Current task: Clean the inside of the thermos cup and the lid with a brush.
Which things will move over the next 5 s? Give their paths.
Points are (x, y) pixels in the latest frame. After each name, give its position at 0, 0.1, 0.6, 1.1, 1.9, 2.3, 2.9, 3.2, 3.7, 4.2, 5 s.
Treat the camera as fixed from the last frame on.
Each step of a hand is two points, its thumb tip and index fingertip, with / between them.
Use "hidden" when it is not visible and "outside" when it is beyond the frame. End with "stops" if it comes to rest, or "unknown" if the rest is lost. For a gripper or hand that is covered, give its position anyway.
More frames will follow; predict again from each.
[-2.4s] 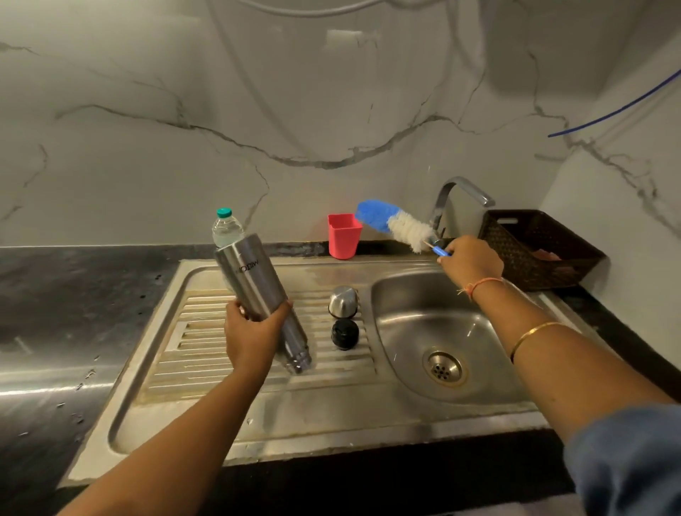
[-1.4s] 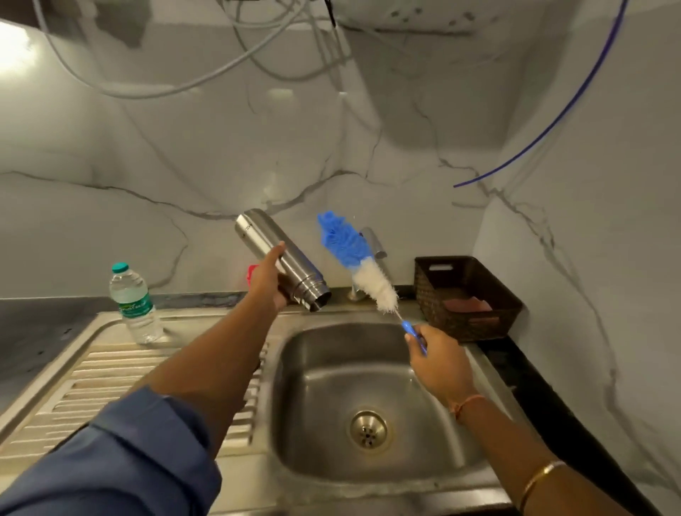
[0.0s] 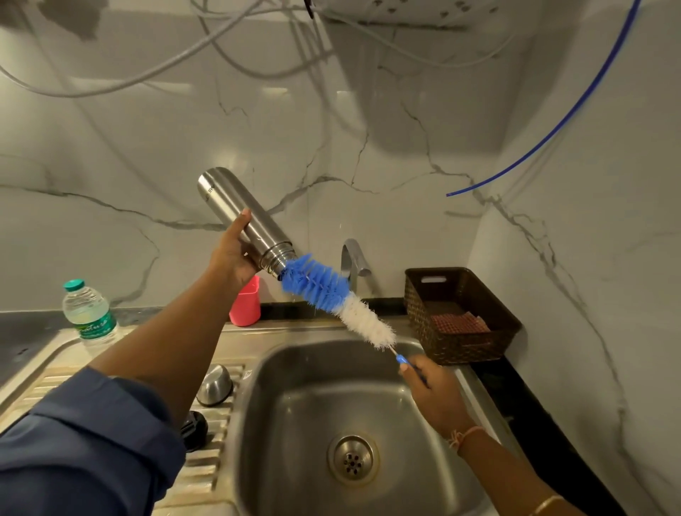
stainless steel thermos flask: (247, 221) (243, 222) (244, 229) (268, 255) (281, 254) (270, 251) (276, 247) (285, 246) (267, 244) (270, 242) (266, 231)
blue and white bottle brush: (372, 328) (366, 332) (350, 332) (332, 328) (330, 325) (325, 323) (326, 322) (327, 322) (327, 322) (330, 317) (326, 311)
left hand: (257, 215)/(257, 229) (254, 215)/(255, 230) (259, 223)/(250, 235) (285, 254)/(271, 262) (294, 250)/(271, 256) (281, 244)/(264, 254) (284, 245)/(279, 250) (305, 268)/(289, 247) (298, 260)/(281, 263) (301, 259)/(287, 263) (292, 243)/(281, 252)
right hand: (402, 365)/(405, 382) (393, 367)/(392, 384) (376, 365)/(378, 381) (354, 351)/(350, 373) (338, 359)/(346, 350) (339, 341)/(329, 350) (332, 334)/(320, 342) (330, 335)/(324, 347) (334, 331)/(324, 330) (336, 324)/(333, 317) (345, 332)/(329, 338)

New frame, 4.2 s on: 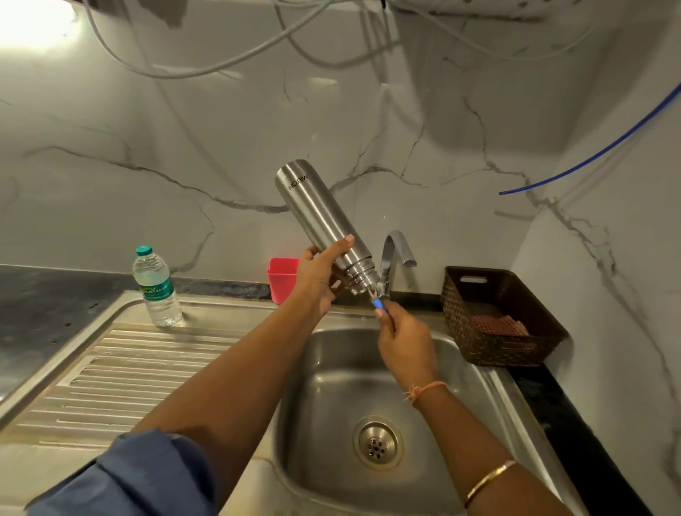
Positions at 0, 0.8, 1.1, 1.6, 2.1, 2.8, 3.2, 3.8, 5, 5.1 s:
stainless steel thermos flask: (326, 225) (322, 213) (329, 210) (323, 196) (305, 179) (315, 187) (331, 206) (330, 193) (328, 188) (329, 186)
blue and white bottle brush: (377, 301) (373, 295) (378, 291) (377, 289) (376, 293) (374, 290) (374, 292) (375, 278) (366, 279) (365, 278)
left hand: (354, 243)/(338, 246) (346, 228)/(333, 236) (354, 224)/(338, 229) (348, 211)/(331, 217) (335, 199)/(317, 203) (340, 213)/(331, 218) (351, 230)/(344, 237) (350, 213)/(340, 219) (348, 210)/(339, 213) (350, 209)/(338, 211)
right hand: (382, 308)/(378, 302) (390, 317)/(373, 321) (390, 312)/(390, 308) (386, 315)/(389, 311) (392, 323)/(393, 328) (387, 309)/(373, 323) (372, 290)/(358, 305) (380, 288)/(370, 294) (370, 283)/(353, 287) (364, 282)/(361, 285)

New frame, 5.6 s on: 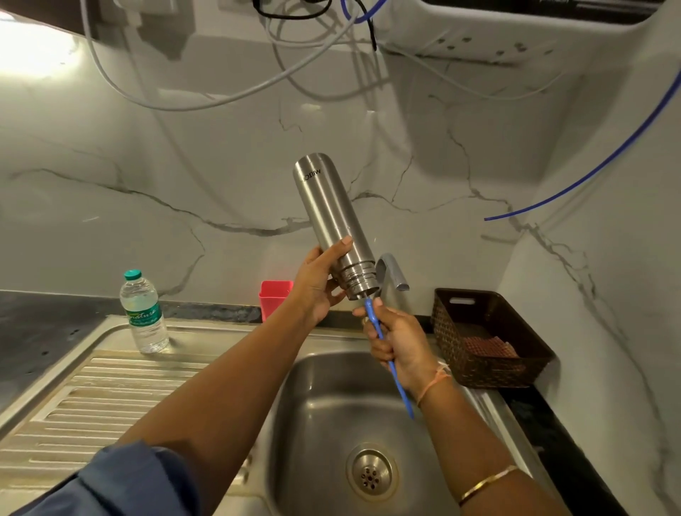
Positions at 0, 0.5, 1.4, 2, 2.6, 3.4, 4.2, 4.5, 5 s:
stainless steel thermos flask: (335, 225) (329, 227) (333, 227) (331, 224) (324, 211) (336, 216) (325, 212) stops
blue and white bottle brush: (370, 310) (367, 308) (370, 302) (369, 302) (362, 304) (377, 294) (369, 304) (375, 300) (375, 298)
left hand: (352, 244)/(344, 249) (348, 246)/(340, 251) (351, 242)/(343, 250) (350, 243)/(343, 248) (344, 232)/(334, 236) (355, 235)/(344, 239) (348, 233)/(336, 236) stops
right hand: (375, 297)/(356, 312) (366, 309)/(353, 316) (373, 299)/(359, 310) (368, 304)/(356, 309) (366, 308)/(351, 316) (378, 297)/(372, 298) (372, 316)/(362, 319) (380, 308)/(378, 296) (385, 317)/(384, 316)

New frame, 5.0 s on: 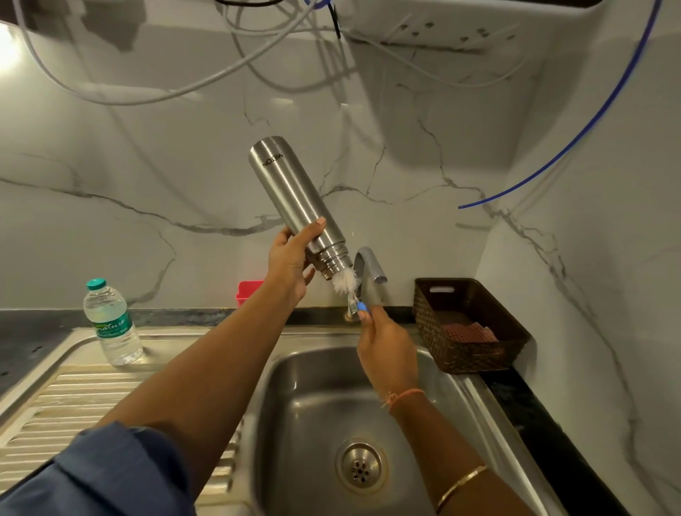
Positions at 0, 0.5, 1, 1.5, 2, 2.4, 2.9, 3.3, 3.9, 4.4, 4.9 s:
stainless steel thermos flask: (299, 206) (298, 207) (289, 207) (288, 200) (283, 193) (281, 192) (277, 187) (274, 188) (281, 189) (272, 190) (272, 193)
blue and white bottle brush: (352, 293) (355, 291) (354, 290) (356, 301) (358, 306) (356, 313) (356, 309) (362, 297) (358, 298) (356, 299) (352, 308)
left hand: (323, 223)/(310, 227) (322, 223)/(307, 228) (313, 219)/(298, 227) (315, 217)/(294, 222) (310, 211)/(294, 216) (307, 206)/(293, 213) (303, 202)/(286, 209) (301, 200)/(281, 209) (306, 200)/(287, 208) (297, 202)/(282, 210) (298, 204)/(283, 211)
right hand: (363, 310)/(362, 310) (367, 312)/(370, 310) (367, 316)/(371, 313) (370, 323)/(372, 319) (368, 331)/(364, 334) (374, 338)/(360, 351) (374, 338)/(357, 347) (385, 324)/(381, 333) (376, 324)/(372, 335) (373, 323)/(372, 329) (375, 331)/(358, 349)

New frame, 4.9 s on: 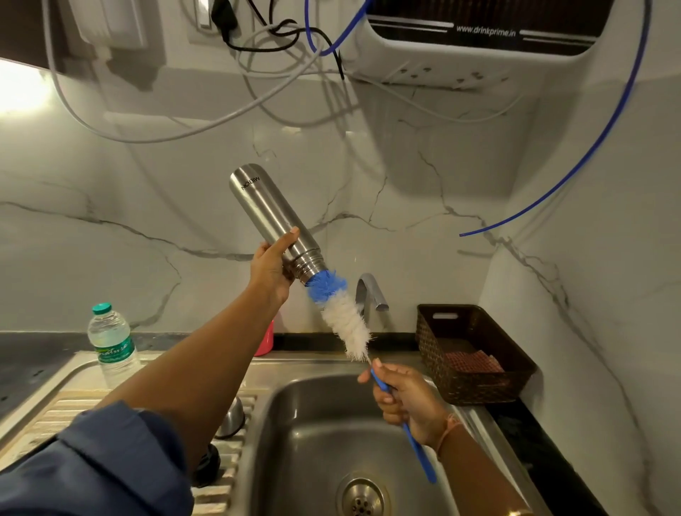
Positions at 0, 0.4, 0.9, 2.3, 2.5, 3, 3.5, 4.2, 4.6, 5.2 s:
stainless steel thermos flask: (277, 222) (262, 216) (270, 211) (262, 227) (262, 225) (259, 227) (259, 229) (249, 216) (237, 220) (280, 282)
blue and white bottle brush: (353, 337) (357, 311) (348, 326) (354, 318) (353, 329) (356, 319) (351, 337) (351, 338) (372, 350) (366, 324)
left hand: (301, 234)/(287, 239) (290, 219)/(276, 230) (295, 217)/(278, 228) (288, 230)/(268, 241) (288, 230)/(269, 240) (289, 233)/(264, 243) (287, 233)/(267, 245) (278, 224)/(255, 235) (268, 230)/(244, 239) (299, 289)/(292, 295)
right hand: (376, 361)/(359, 380) (378, 374)/(387, 345) (372, 354)/(357, 367) (374, 343)/(374, 354) (368, 352)/(362, 372) (363, 363)/(372, 344) (367, 356)/(359, 377) (378, 359)/(362, 383) (399, 371)/(395, 399) (379, 355)/(383, 374)

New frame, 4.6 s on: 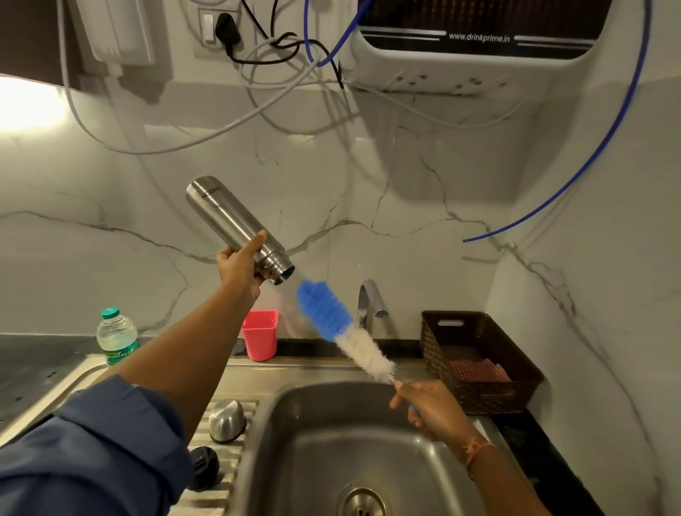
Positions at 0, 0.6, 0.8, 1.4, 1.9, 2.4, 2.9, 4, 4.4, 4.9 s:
stainless steel thermos flask: (237, 228) (279, 288) (284, 312) (248, 355) (254, 361) (258, 360) (262, 364) (278, 297) (276, 290) (270, 281)
blue and white bottle brush: (369, 357) (362, 331) (354, 333) (296, 298) (288, 297) (293, 293) (303, 312) (369, 331) stops
left hand: (268, 237)/(245, 245) (297, 295)/(291, 301) (303, 328)/(293, 327) (284, 374)/(256, 361) (282, 379)/(258, 365) (288, 377)/(265, 367) (294, 380)/(268, 369) (322, 302)/(300, 301) (319, 295)/(302, 298) (318, 284)/(295, 286)
right hand: (396, 379)/(392, 407) (375, 362)/(379, 382) (368, 363)/(370, 380) (326, 298)/(323, 302) (310, 288)/(310, 283) (322, 297)/(322, 296) (329, 326)/(323, 319) (388, 371)/(384, 349) (386, 372)/(382, 351) (378, 372)/(377, 349)

